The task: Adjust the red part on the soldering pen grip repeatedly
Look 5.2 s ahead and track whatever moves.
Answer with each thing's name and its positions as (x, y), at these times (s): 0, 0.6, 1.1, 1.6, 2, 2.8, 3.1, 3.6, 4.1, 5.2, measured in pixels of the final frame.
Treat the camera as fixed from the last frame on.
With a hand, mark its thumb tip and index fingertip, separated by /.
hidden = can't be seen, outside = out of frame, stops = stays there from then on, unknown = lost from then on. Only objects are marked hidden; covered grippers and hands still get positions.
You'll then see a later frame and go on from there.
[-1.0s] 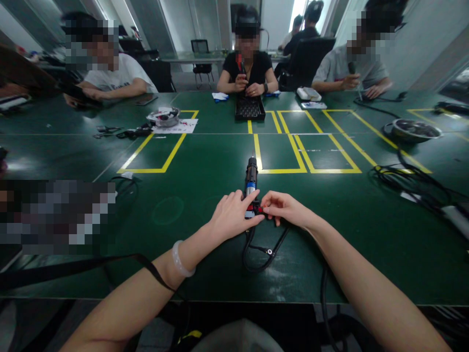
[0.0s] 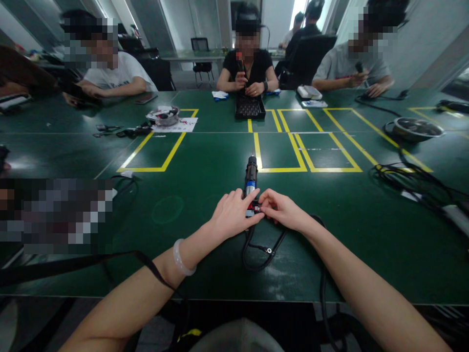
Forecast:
black and blue corded soldering pen with red part: (250, 189) (247, 186) (204, 175) (161, 163) (160, 165) (214, 180) (241, 186) (247, 187) stops
left hand: (262, 214)/(259, 190) (252, 209)/(254, 189) (208, 193)/(208, 176) (171, 175)/(165, 163) (177, 177)/(164, 163) (223, 196)/(220, 178) (250, 205)/(249, 185) (258, 213)/(256, 187) stops
right hand: (260, 210)/(261, 205) (264, 205)/(260, 199) (269, 195)/(266, 190) (267, 197)/(264, 194) (267, 198)/(263, 196) (266, 198)/(261, 197) (256, 209)/(253, 204) (256, 208)/(254, 205) (259, 199)/(264, 207) (258, 212)/(259, 208)

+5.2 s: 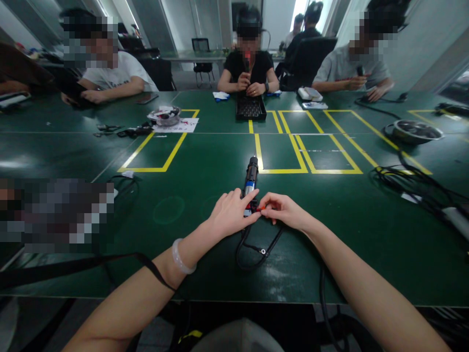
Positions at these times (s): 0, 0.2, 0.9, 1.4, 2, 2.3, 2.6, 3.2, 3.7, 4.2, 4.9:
black and blue corded soldering pen with red part: (249, 189) (250, 188) (249, 188) (249, 188) (247, 187) (223, 180) (186, 171) (164, 164) (168, 167) (226, 182) (253, 190)
left hand: (259, 213)/(258, 190) (260, 214)/(258, 190) (260, 215)/(258, 190) (261, 211)/(257, 190) (252, 210)/(253, 189) (228, 202)/(227, 182) (194, 189)/(189, 172) (176, 180)/(167, 165) (179, 179)/(174, 167) (234, 200)/(233, 182) (266, 219)/(262, 191)
right hand: (260, 213)/(261, 210) (261, 213)/(261, 210) (262, 211)/(259, 213) (267, 213)/(256, 207) (269, 203)/(263, 199) (274, 195)/(269, 191) (272, 196)/(267, 190) (270, 198)/(265, 193) (268, 199)/(264, 194) (265, 203)/(258, 201) (262, 203)/(265, 208)

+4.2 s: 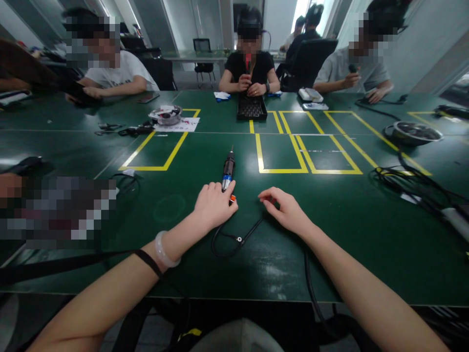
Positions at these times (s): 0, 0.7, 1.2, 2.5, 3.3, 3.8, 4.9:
black and blue corded soldering pen with red part: (226, 181) (254, 189) (254, 189) (254, 189) (251, 188) (213, 174) (160, 160)
left hand: (235, 199)/(234, 180) (267, 218)/(262, 190) (266, 216)/(262, 191) (265, 216)/(262, 191) (258, 211)/(258, 190) (220, 191)/(218, 174) (172, 172)/(164, 158)
right hand: (265, 202)/(259, 200) (263, 202)/(266, 207) (264, 201)/(270, 207) (262, 211)/(264, 207) (268, 204)/(264, 200) stops

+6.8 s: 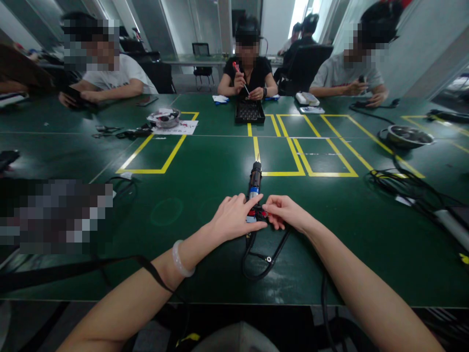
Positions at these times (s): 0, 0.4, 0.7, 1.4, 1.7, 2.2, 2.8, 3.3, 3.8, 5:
black and blue corded soldering pen with red part: (254, 194) (254, 194) (254, 194) (254, 194) (253, 194) (249, 192) (183, 172) (166, 166) (168, 168) (250, 192)
left hand: (265, 225)/(262, 196) (264, 225)/(262, 196) (264, 225)/(262, 197) (265, 224)/(261, 197) (265, 223)/(261, 196) (254, 217)/(255, 194) (189, 189)/(186, 172) (175, 180)/(169, 165) (175, 178)/(171, 167) (262, 221)/(259, 192)
right hand: (261, 206)/(267, 211) (261, 220)/(265, 213) (263, 221)/(266, 214) (267, 219)/(265, 209) (270, 221)/(265, 211) (267, 207)/(269, 207) (271, 199)/(270, 202) (269, 200)/(269, 203) (269, 201)/(268, 203) (259, 212)/(258, 211)

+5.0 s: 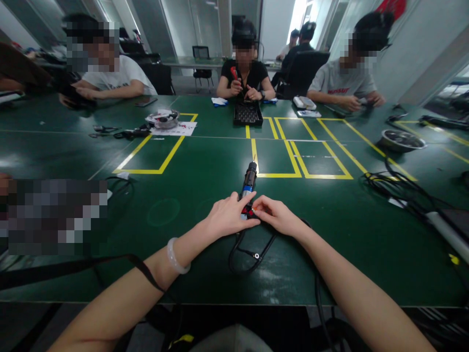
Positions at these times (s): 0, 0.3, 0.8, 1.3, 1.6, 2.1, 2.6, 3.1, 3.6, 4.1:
black and blue corded soldering pen with red part: (247, 193) (247, 192) (247, 193) (247, 192) (247, 192) (247, 192) (245, 192) (200, 180) (158, 167) (156, 166)
left hand: (258, 221)/(256, 193) (257, 220)/(255, 194) (257, 219)/(254, 194) (257, 220)/(254, 194) (257, 220)/(254, 193) (257, 219)/(254, 194) (252, 217)/(251, 193) (204, 199)/(203, 179) (166, 183)/(161, 166) (172, 182)/(159, 164)
right hand: (255, 212)/(254, 212) (259, 209)/(261, 211) (257, 213)/(259, 210) (255, 217)/(258, 214) (256, 218)/(256, 211) (259, 218)/(254, 209) (262, 208)/(258, 203) (267, 199)/(264, 197) (266, 201)/(263, 200) (264, 201)/(261, 201)

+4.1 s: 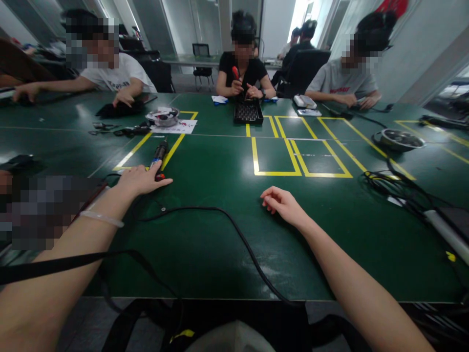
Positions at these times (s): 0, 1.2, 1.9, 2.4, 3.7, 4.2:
black and blue corded soldering pen with red part: (157, 163) (241, 189) (250, 192) stops
left hand: (173, 179)/(159, 161) (250, 208)/(249, 198) (257, 214)/(256, 197) (260, 219)/(258, 194) stops
right hand: (265, 199)/(262, 199) (257, 206)/(253, 203) (255, 212)/(251, 209) (257, 208)/(260, 208) (258, 214)/(262, 210) (266, 216)/(258, 207)

